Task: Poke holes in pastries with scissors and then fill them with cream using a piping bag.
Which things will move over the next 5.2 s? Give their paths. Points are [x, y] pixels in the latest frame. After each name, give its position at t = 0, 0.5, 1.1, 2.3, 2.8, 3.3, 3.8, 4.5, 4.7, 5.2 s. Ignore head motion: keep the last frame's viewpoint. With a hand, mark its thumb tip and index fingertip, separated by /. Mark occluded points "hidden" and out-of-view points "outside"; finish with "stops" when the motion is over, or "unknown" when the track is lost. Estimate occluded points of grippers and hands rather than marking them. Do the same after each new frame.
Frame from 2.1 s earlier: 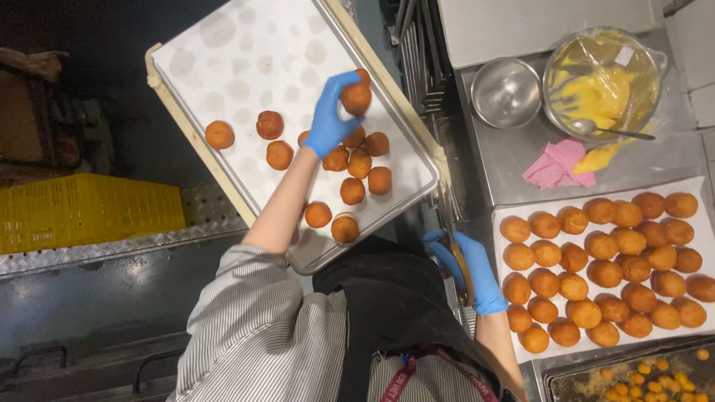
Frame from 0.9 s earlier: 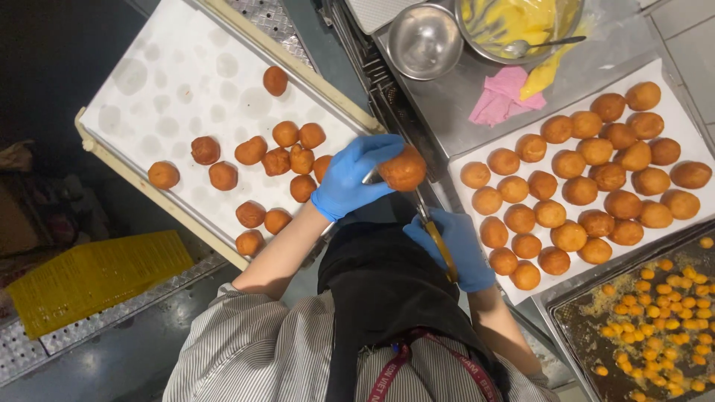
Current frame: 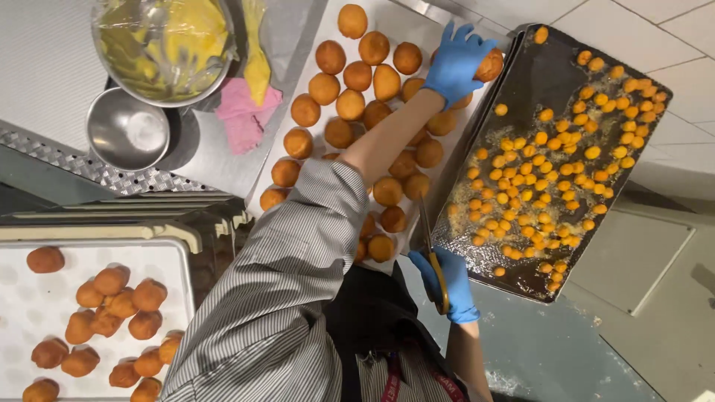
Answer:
yellow-handled scissors: [431, 255] [431, 236] [230, 272] [156, 310] [144, 331] [148, 331] [144, 335] [140, 344] [143, 346] outside
round fried pastry: [488, 65] [471, 63] hidden hidden hidden hidden hidden hidden hidden hidden
golden fried pastry: [40, 392] [40, 392] [40, 392] [40, 392] [40, 392] [40, 392] [40, 392] [40, 392] [40, 384] outside
cracked golden fried pastry: [171, 349] [171, 349] [171, 349] [171, 349] [159, 366] [142, 392] outside stops
round golden fried pastry: [145, 392] [145, 392] [145, 392] [145, 392] [145, 392] [145, 392] outside outside outside outside
left hand: [483, 80]/[492, 43] [447, 100]/[448, 68] [117, 338]/[102, 339] [69, 386]/[50, 379] [161, 385]/[134, 381] [162, 386]/[130, 387] outside outside [48, 387]/[7, 388] outside
right hand: [413, 254]/[416, 263] [411, 242]/[417, 252] [218, 290]/[235, 277] [155, 327]/[165, 318] [146, 346]/[158, 337] [149, 345]/[157, 336] [145, 349]/[156, 341] [144, 360]/[153, 348] [147, 363]/[157, 352] outside

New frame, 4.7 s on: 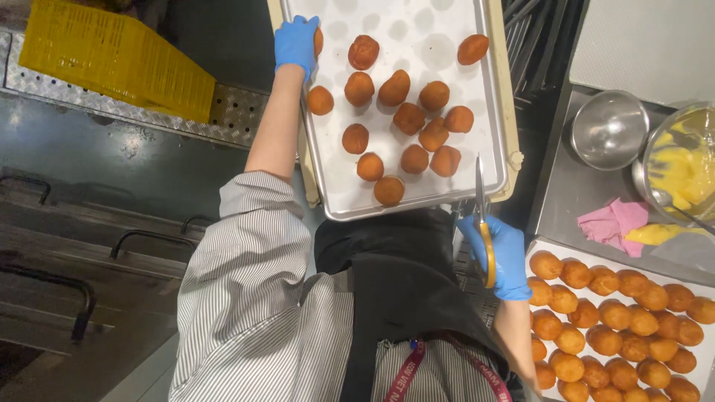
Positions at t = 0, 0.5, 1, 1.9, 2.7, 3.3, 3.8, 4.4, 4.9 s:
yellow-handled scissors: [483, 221] [434, 225] [425, 222] [459, 220] [439, 221] [427, 222] [424, 224] [446, 218] [444, 220]
golden fried pastry: [317, 41] [333, 18] stops
dark wrinkled fried pastry: [363, 51] [363, 51] [363, 51] [372, 50] [409, 161] [387, 169] [369, 163] [345, 154] [345, 156]
reddish fried pastry: [355, 138] [355, 138] [355, 138] [355, 138] [355, 138] [355, 138] [355, 138] [355, 138] [385, 128]
round golden fried pastry: [321, 100] [401, 133] [399, 163] [344, 119] stops
left hand: [309, 46]/[318, 11] [402, 154]/[392, 111] [388, 174]/[392, 151] [369, 63]/[374, 42] [401, 171]/[408, 143] [389, 182]/[388, 154] [370, 170]/[360, 150] [348, 157]/[355, 131] [385, 150]/[386, 109]
right hand: [462, 225]/[464, 227] [416, 235]/[412, 230] [401, 227]/[418, 226] [440, 221]/[451, 220] [418, 229]/[426, 223] [407, 235]/[421, 229] [408, 236]/[419, 229] [429, 224]/[442, 225] [430, 229]/[424, 231]

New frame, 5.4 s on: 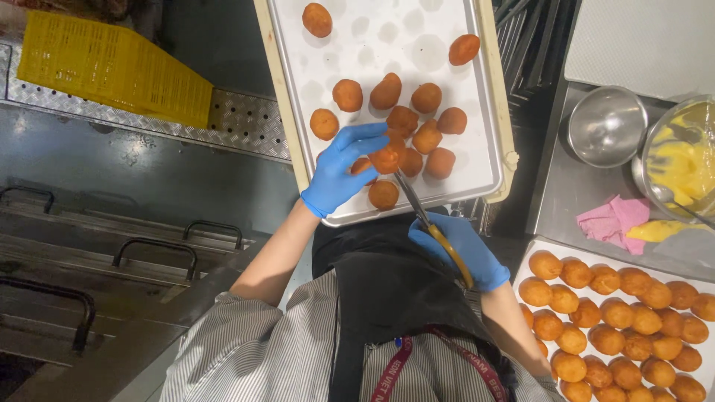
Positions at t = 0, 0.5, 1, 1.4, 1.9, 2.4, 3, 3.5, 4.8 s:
yellow-handled scissors: [428, 226] [423, 220] [448, 219] [444, 222] [435, 228] [434, 224] [462, 236] [432, 227] [468, 223]
golden fried pastry: [317, 20] [317, 20] [317, 20] [317, 20] [317, 20] [317, 20] [319, 15] [395, 137] [353, 82]
round fried pastry: [347, 95] [347, 95] [356, 90] [379, 104] [396, 159] [408, 175] [364, 113] stops
reddish fried pastry: [387, 154] [401, 174] [373, 143] stops
left hand: [377, 167]/[386, 142] [384, 187]/[400, 173] [353, 103]/[359, 76] [385, 123]/[378, 81] [389, 167]/[399, 137] [393, 172]/[416, 161] [334, 28]/outside [397, 157]/[389, 115] [389, 119]/[405, 104]
right hand: [417, 234]/[418, 231] [408, 231]/[420, 234] [432, 224]/[444, 229] [433, 233]/[423, 234] [419, 242]/[422, 245] [416, 235]/[428, 238] [443, 240]/[453, 251] [413, 234]/[413, 233] [448, 223]/[454, 234]

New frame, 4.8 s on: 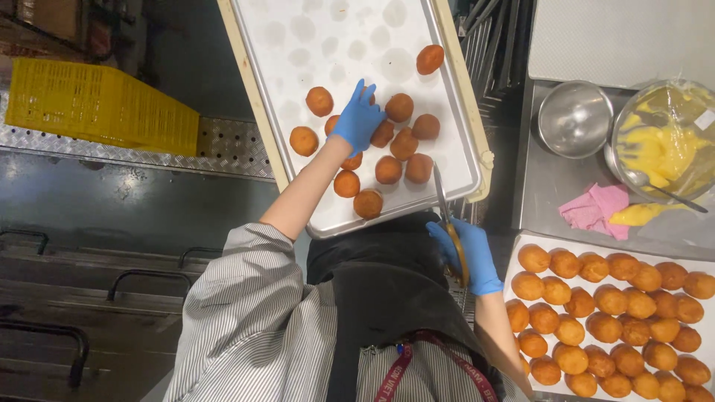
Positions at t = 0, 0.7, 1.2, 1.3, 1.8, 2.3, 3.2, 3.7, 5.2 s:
yellow-handled scissors: [449, 226] [464, 229] [465, 233] [459, 233] [434, 233] [430, 235] [464, 231] [434, 235] [468, 234]
round fried pastry: [399, 107] [412, 94] [418, 99] [420, 116] [399, 171] [402, 184] [293, 103] stops
left hand: [367, 133]/[381, 118] [397, 115]/[409, 97] [413, 112]/[423, 83] [418, 138]/[421, 98] [396, 186]/[400, 157] [397, 186]/[407, 182] [387, 174]/[398, 161] [400, 184]/[398, 151] [425, 175]/[435, 166]
right hand: [430, 227]/[437, 238] [447, 232]/[451, 244] [447, 237]/[450, 249] [447, 236]/[440, 239] [420, 241]/[418, 244] [416, 241]/[422, 254] [451, 238]/[457, 251] [422, 247]/[419, 248] [458, 237]/[453, 250]

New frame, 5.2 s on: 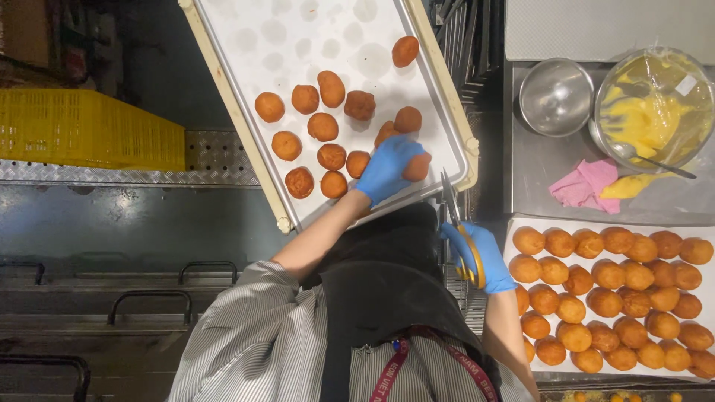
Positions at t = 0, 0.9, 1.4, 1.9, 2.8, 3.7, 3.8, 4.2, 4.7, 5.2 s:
yellow-handled scissors: [458, 224] [435, 234] [433, 232] [467, 232] [481, 239] [479, 230] [479, 231] [484, 236] stops
pear-shaped fried pastry: [331, 88] [331, 88] [331, 88] [331, 88] [418, 100] [398, 104] stops
dark lumpy fried pastry: [360, 105] [360, 105] [360, 105] [360, 105] [360, 105] [349, 54] [340, 64] [371, 101] [362, 100] [362, 100]
round fried pastry: [408, 119] [408, 119] [408, 119] [408, 119] [408, 119] [408, 119] [408, 119] [408, 119] [408, 119] [450, 134]
golden fried pastry: [387, 133] [387, 133] [387, 133] [387, 133] [387, 133] [387, 133] [387, 133] [387, 133] [396, 144] [435, 161]
squarish fried pastry: [417, 166] [398, 184] [407, 192] [388, 184] stops
left hand: [410, 170]/[419, 160] [399, 193]/[401, 171] [398, 194]/[411, 182] [381, 129]/[359, 91] [411, 117]/[421, 93] [353, 59]/[347, 40] [352, 76]/[338, 47] [368, 111]/[370, 91] [392, 149]/[406, 128] [433, 164]/[448, 132]
right hand: [448, 229]/[445, 242] [420, 242]/[433, 249] [418, 239]/[429, 252] [449, 232]/[458, 247] [463, 239]/[470, 252] [462, 232]/[470, 246] [462, 232]/[469, 246] [468, 237]/[472, 248] [465, 241]/[470, 253] [463, 240]/[466, 250]

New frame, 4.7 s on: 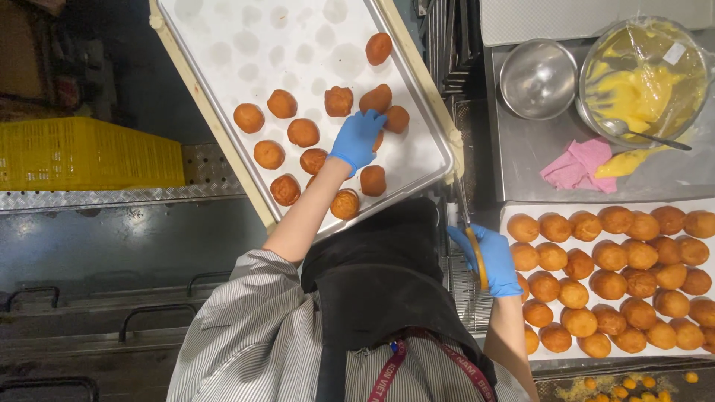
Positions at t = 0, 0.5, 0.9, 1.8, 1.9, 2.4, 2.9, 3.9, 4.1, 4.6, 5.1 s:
yellow-handled scissors: [468, 230] [467, 230] [476, 234] [482, 239] [479, 233] [467, 228] [470, 236] [487, 213] [552, 197] [569, 175] [566, 171]
dark oval fried pastry: [379, 48] [379, 48] [379, 48] [387, 67] [382, 93] [330, 116] [356, 118] [394, 120] stops
pear-shaped fried pastry: [375, 99] [375, 99] [384, 91] [403, 145] stops
dark lumpy fried pastry: [338, 100] [338, 100] [338, 100] [338, 100] [338, 100] [336, 103] [334, 105] [397, 93] stops
round fried pastry: [395, 118] [425, 126] [422, 149] stops
golden fried pastry: [377, 140] [416, 154] [412, 173] stops
cracked golden fried pastry: [344, 204] [344, 204] [344, 204] [344, 204] [344, 204] [344, 204] [344, 204] [344, 209] [343, 210] [278, 149] [341, 206]
left hand: [374, 145]/[387, 123] [417, 157]/[429, 123] [413, 125]/[398, 85] [393, 96]/[390, 44] [386, 125]/[386, 71] [327, 115]/[337, 108] [341, 122]/[328, 98] [341, 220]/[343, 194] [341, 222]/[341, 192] [267, 162]/[274, 141] [341, 218]/[345, 188]
right hand: [452, 233]/[459, 245] [449, 232]/[454, 242] [458, 236]/[467, 253] [463, 239]/[469, 254] [461, 234]/[468, 249] [449, 232]/[454, 242] [453, 240]/[458, 250] [468, 212]/[487, 212] [531, 193]/[538, 211] [565, 172]/[571, 182] [542, 171]/[551, 175]

